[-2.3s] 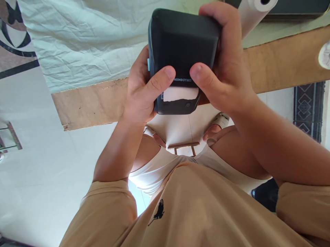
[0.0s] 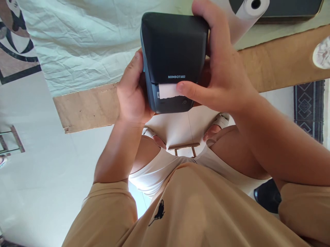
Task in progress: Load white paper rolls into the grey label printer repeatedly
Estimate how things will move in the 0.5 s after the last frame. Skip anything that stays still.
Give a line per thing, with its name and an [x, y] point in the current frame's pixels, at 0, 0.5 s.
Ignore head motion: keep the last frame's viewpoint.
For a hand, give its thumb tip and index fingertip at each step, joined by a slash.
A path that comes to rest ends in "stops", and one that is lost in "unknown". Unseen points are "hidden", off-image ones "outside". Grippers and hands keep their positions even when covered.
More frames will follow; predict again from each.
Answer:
dark grey label printer: [174, 60] [183, 68]
left hand: [136, 42]/[165, 53] [160, 58]/[172, 63]

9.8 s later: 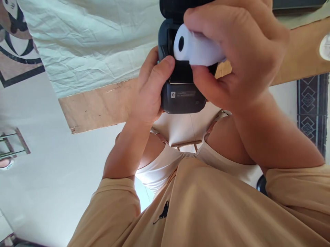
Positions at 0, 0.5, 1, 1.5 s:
dark grey label printer: [185, 69] [183, 63] [186, 63] [191, 63]
white paper roll with narrow core: [199, 47] [196, 62] [189, 69] hidden
left hand: [171, 56]/[178, 57] [170, 55]/[176, 57] [185, 88]/[170, 17] [186, 88]/[171, 22]
right hand: [203, 63]/[189, 18] [204, 68]/[198, 56] [228, 59]/[235, 19] [243, 65]/[211, 76]

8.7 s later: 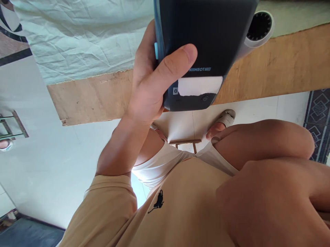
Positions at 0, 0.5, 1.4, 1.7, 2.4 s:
left hand: [193, 46]/[189, 31] [196, 42]/[188, 30] [196, 53]/[192, 26] [196, 51]/[192, 24] [192, 39]/[198, 22]

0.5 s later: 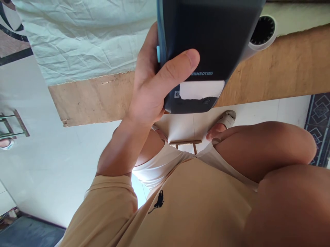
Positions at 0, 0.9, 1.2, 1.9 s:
left hand: [200, 47]/[191, 34] [199, 58]/[195, 30] [199, 56]/[196, 28] [196, 44]/[202, 27]

